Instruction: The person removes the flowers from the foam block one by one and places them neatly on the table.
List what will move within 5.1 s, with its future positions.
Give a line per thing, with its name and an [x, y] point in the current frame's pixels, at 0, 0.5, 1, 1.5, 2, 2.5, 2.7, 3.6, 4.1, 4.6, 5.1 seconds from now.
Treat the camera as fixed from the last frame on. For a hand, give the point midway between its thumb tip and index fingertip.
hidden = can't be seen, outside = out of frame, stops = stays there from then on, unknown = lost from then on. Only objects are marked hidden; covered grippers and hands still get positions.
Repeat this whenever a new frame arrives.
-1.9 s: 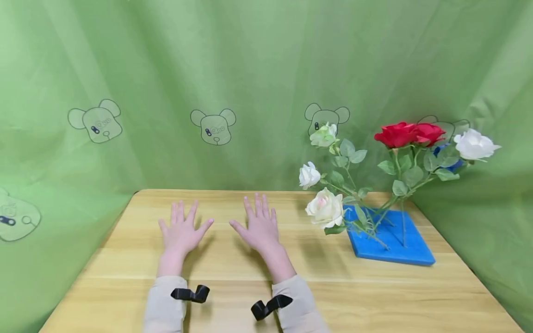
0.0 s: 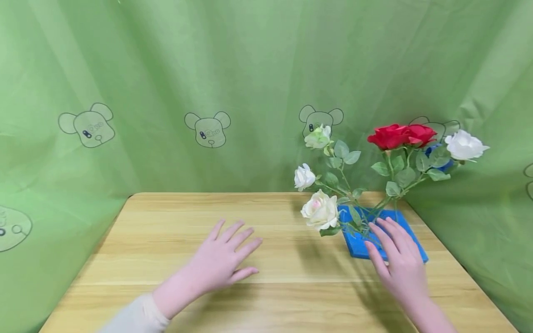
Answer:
large cream rose: [338, 221] [338, 221] [338, 221] [338, 221] [338, 221] [338, 221] [348, 223] [360, 199] [365, 190] [368, 186] [370, 175]
left hand: [273, 253] [312, 273] [353, 281] [387, 285] [407, 277] [406, 257] [400, 251] [397, 239] [397, 235] [397, 235] [397, 224]
right hand: [379, 233] [408, 240] [421, 243] [415, 246] stops

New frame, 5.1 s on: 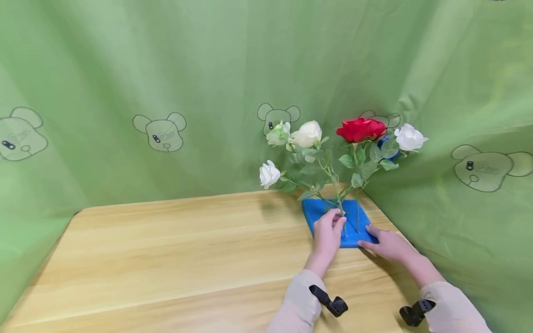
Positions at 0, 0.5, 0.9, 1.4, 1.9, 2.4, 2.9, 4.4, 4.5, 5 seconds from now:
large cream rose: [326, 169] [327, 161] [326, 158] [315, 158] [302, 161] [281, 166] [255, 171] [147, 196] [140, 198] [109, 212]
left hand: [356, 213] [352, 213] [345, 212] [330, 215] [311, 223] [287, 228] [262, 234] [165, 253] [158, 255] [128, 261]

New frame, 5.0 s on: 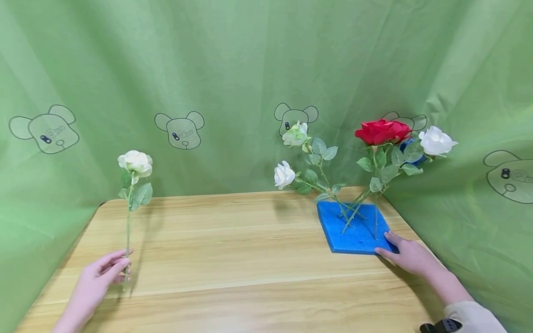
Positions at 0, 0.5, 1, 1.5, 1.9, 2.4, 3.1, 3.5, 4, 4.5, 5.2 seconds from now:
large cream rose: [130, 205] [116, 218] [109, 230] [105, 234] stops
left hand: [146, 253] [131, 259] [122, 265] [110, 266] [102, 269] [107, 260] [149, 229] [185, 218] [236, 216] [289, 223] [338, 224]

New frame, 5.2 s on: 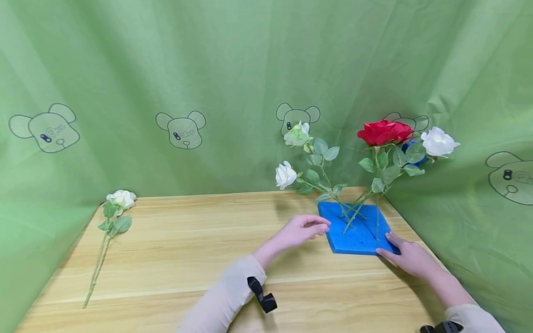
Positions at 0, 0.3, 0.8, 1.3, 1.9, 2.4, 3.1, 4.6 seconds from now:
red rose: [376, 170] [376, 170] [376, 170] [376, 170] [377, 172] [375, 174] [373, 178] [360, 171]
left hand: [340, 224] [354, 223] [373, 223] [385, 224] [391, 225] [391, 226] [391, 227] [379, 230]

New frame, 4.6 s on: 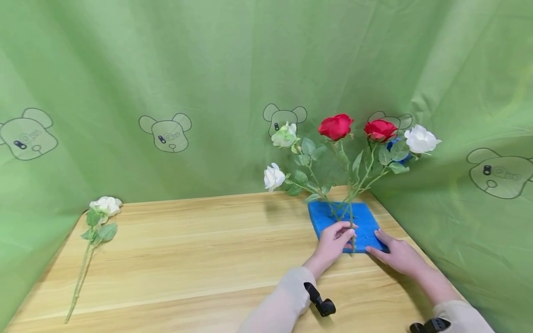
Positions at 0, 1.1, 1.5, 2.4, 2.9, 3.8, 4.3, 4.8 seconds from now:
red rose: [347, 170] [308, 176] [284, 178] [217, 182] [188, 187] [146, 204] [143, 214] [134, 227]
left hand: [367, 228] [325, 235] [302, 237] [240, 237] [213, 242] [168, 257] [162, 261] [147, 273]

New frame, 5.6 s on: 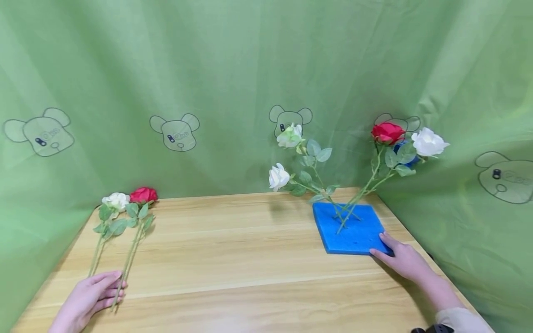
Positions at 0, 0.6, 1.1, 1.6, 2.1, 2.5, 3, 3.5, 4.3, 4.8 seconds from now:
left hand: [141, 272] [132, 271] [135, 254] [177, 243] [220, 234] [253, 229] [293, 223] [321, 217] [352, 214] [355, 213]

